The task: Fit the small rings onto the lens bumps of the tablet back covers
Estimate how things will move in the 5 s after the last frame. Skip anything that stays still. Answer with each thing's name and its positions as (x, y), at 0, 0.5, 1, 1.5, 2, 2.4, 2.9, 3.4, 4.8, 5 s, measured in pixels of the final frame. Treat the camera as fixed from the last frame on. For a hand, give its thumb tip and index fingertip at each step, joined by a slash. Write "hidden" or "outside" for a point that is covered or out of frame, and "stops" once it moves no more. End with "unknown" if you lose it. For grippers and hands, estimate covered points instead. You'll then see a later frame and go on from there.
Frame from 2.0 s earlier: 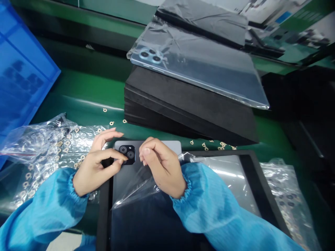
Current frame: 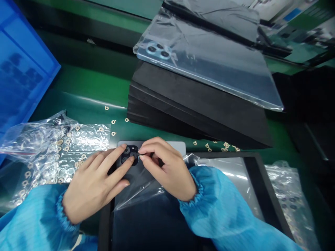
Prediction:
small black putty lump: (137, 155) (133, 153) (133, 153) (145, 150) hidden hidden hidden hidden hidden hidden
left hand: (127, 177)/(133, 158) (127, 175)/(132, 158) (127, 176)/(133, 158) (126, 176)/(132, 158) (114, 180)/(126, 164) (119, 171)/(130, 158) (120, 165)/(131, 153) (119, 171)/(131, 158) (60, 165)/(65, 162) (60, 164)/(66, 162)
right hand: (144, 154)/(140, 156) (140, 154)/(134, 159) (140, 154)/(135, 159) (147, 152)/(144, 147) (292, 198)/(274, 196) unknown

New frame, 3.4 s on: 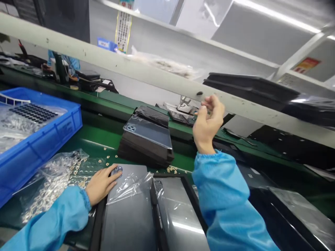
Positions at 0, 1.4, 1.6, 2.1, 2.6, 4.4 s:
small black lens ring: hidden hidden (74, 171) (92, 192) (103, 194) (118, 174)
left hand: (115, 180)/(122, 174) (72, 182)/(74, 183) (73, 182)/(74, 183) (91, 196)/(90, 202) (101, 195)/(100, 203) (70, 189)/(69, 188)
right hand: (199, 111)/(205, 99) (77, 174)/(77, 175) (77, 172)/(76, 174) (92, 187)/(89, 190) (106, 192)/(103, 194) (124, 179)/(118, 176)

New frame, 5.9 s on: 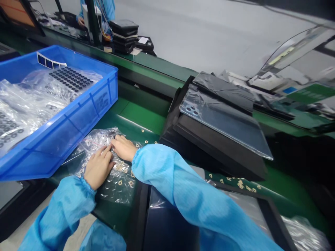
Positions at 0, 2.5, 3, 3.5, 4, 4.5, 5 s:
small black lens ring: (111, 144) (166, 166) (165, 166) (165, 170) hidden hidden hidden
right hand: (115, 147)/(112, 147) (168, 165)/(167, 171) (172, 171)/(164, 167) (164, 193)/(152, 189) (108, 176)/(102, 175) (106, 177)/(104, 176) (104, 179)/(102, 178)

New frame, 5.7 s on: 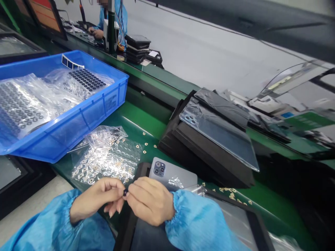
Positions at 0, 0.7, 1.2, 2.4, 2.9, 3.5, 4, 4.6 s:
grey tablet back cover in clear sleeve: (162, 224) (162, 224) (162, 224) (162, 224) (166, 217) (176, 216) (182, 221) (196, 239)
small black lens ring: (126, 192) (135, 202) (165, 158) (175, 167) hidden hidden hidden hidden
left hand: (127, 188)/(119, 199) (133, 201)/(124, 214) (127, 173)/(122, 170) (157, 179)/(163, 176) (182, 175)/(177, 176) (171, 165)/(176, 157) (167, 154)/(158, 152) (162, 175)/(156, 168)
right hand: (129, 200)/(127, 201) (141, 201)/(139, 207) (167, 158)/(168, 161) (190, 165)/(180, 165) (167, 239)/(163, 235) (160, 247)/(157, 218) (191, 232)/(190, 209) (228, 242)/(220, 237)

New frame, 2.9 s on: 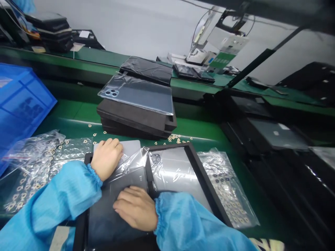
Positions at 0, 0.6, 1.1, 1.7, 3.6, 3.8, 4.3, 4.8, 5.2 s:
grey tablet back cover in clear sleeve: (118, 192) (118, 188) (120, 188) (123, 198) stops
grey tablet back cover in clear sleeve: (178, 185) (178, 185) (178, 185) (178, 185) (183, 208) (177, 199) (181, 198) (189, 199) (189, 199)
black foam tray: (151, 190) (151, 190) (151, 190) (151, 190) hidden (152, 183) stops
left hand: (122, 150)/(120, 153) (102, 149)/(107, 139) (101, 140)/(99, 141) (103, 160)/(101, 157) unknown
right hand: (115, 209)/(114, 208) (110, 220)/(103, 199) (133, 192)/(131, 175) (162, 181)/(160, 180) (160, 159)/(158, 156) (168, 143)/(167, 141) (170, 142)/(167, 145) (173, 142)/(172, 146) (182, 167)/(180, 168)

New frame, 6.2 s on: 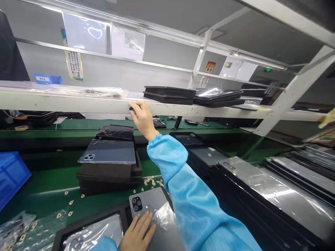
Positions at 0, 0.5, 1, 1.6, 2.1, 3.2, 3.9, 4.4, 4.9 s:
small black putty lump: (131, 109) (143, 158) (138, 195) (137, 199) (137, 198) (137, 200) (142, 153) (132, 114) hidden
left hand: (151, 242)/(158, 223) outside/(157, 229) outside/(158, 229) outside/(158, 230) outside/(158, 232) outside/(158, 232) (154, 241)/(157, 231) unknown
right hand: (132, 110)/(128, 106) (145, 157)/(144, 152) (141, 194)/(136, 194) (140, 198)/(136, 199) (138, 198)/(137, 201) (139, 199)/(137, 203) (144, 155)/(142, 151) (134, 114)/(133, 115) (87, 166)/(81, 169)

